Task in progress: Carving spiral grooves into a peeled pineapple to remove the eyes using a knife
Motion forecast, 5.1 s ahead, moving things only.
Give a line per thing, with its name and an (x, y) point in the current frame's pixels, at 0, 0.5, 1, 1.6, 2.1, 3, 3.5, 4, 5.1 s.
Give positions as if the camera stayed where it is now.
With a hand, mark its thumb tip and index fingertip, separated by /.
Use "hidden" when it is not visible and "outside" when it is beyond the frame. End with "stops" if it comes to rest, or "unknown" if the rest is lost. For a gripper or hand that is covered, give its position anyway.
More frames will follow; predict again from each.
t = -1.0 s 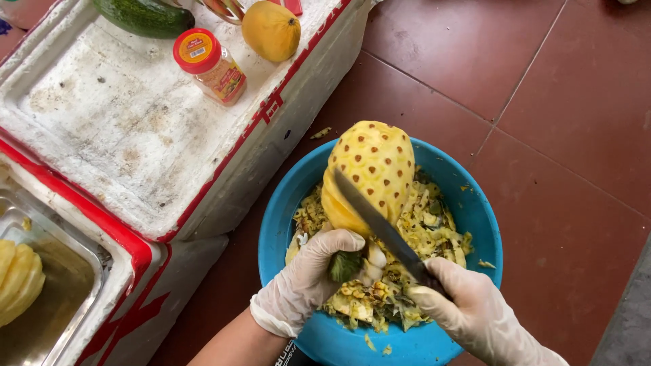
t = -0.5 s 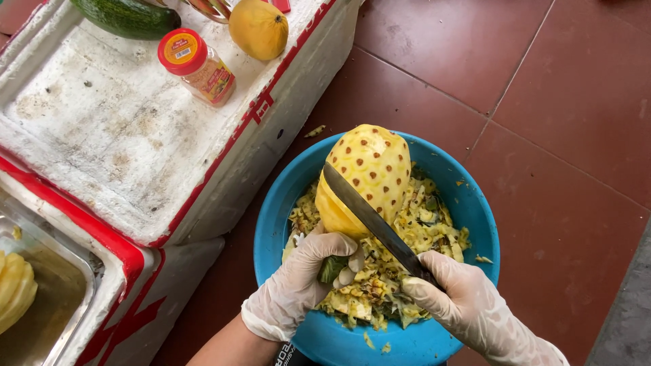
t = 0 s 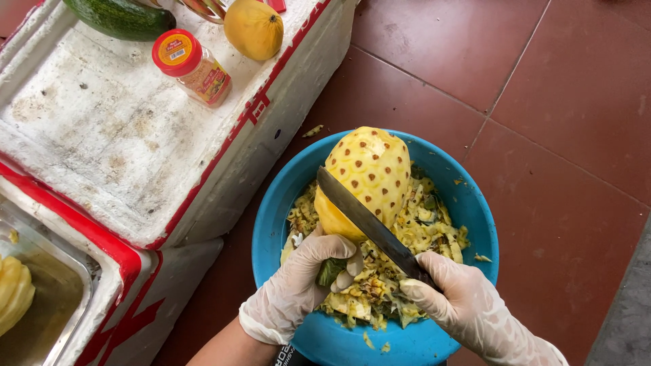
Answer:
peeled pineapple: (363, 185) (376, 192) (375, 189) (377, 194) (377, 195) (382, 203) (355, 187) (361, 193) (380, 191)
dark knife with wooden handle: (389, 244) (389, 240) (397, 232) (421, 247) (418, 247) (412, 238) (394, 242) (394, 242) (410, 233)
left hand: (349, 250)/(368, 237) (363, 260)/(371, 246) (375, 262)/(366, 223) (361, 254)/(384, 248) (362, 257)/(382, 250) (369, 269)/(366, 227) (349, 252)/(328, 193) (353, 259)/(334, 198) (357, 253)/(324, 172)
right hand: (407, 282)/(407, 280) (404, 277)/(405, 274) (403, 268)/(410, 283) (445, 255)/(417, 308) (443, 258)/(416, 311) (427, 239)/(404, 291) (408, 278)/(407, 286) (407, 279)/(404, 277) (407, 254)/(399, 269)

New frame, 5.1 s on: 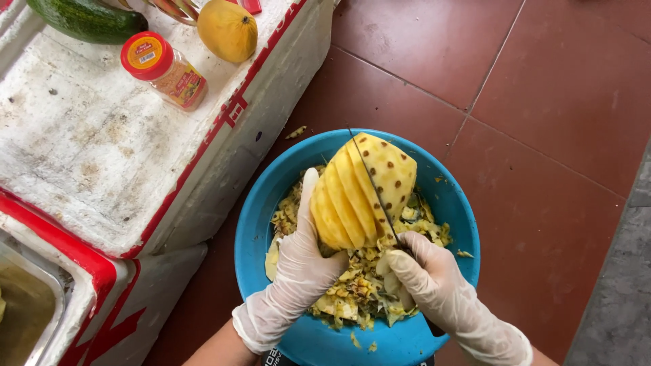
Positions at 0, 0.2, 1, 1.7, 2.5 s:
peeled pineapple: (362, 191) (354, 197) (323, 213) (322, 227) (280, 232)
dark knife with wooden handle: (393, 232) (376, 238) (365, 250) (359, 259) (357, 263)
left hand: (341, 254)/(306, 173) (337, 264)/(317, 186) (310, 279)/(297, 217) (308, 294)/(293, 221) (268, 296)/(223, 225)
right hand: (390, 253)/(384, 268) (386, 271)/(386, 280) (380, 253)/(361, 305) (367, 256)/(353, 309) (362, 251)/(351, 307)

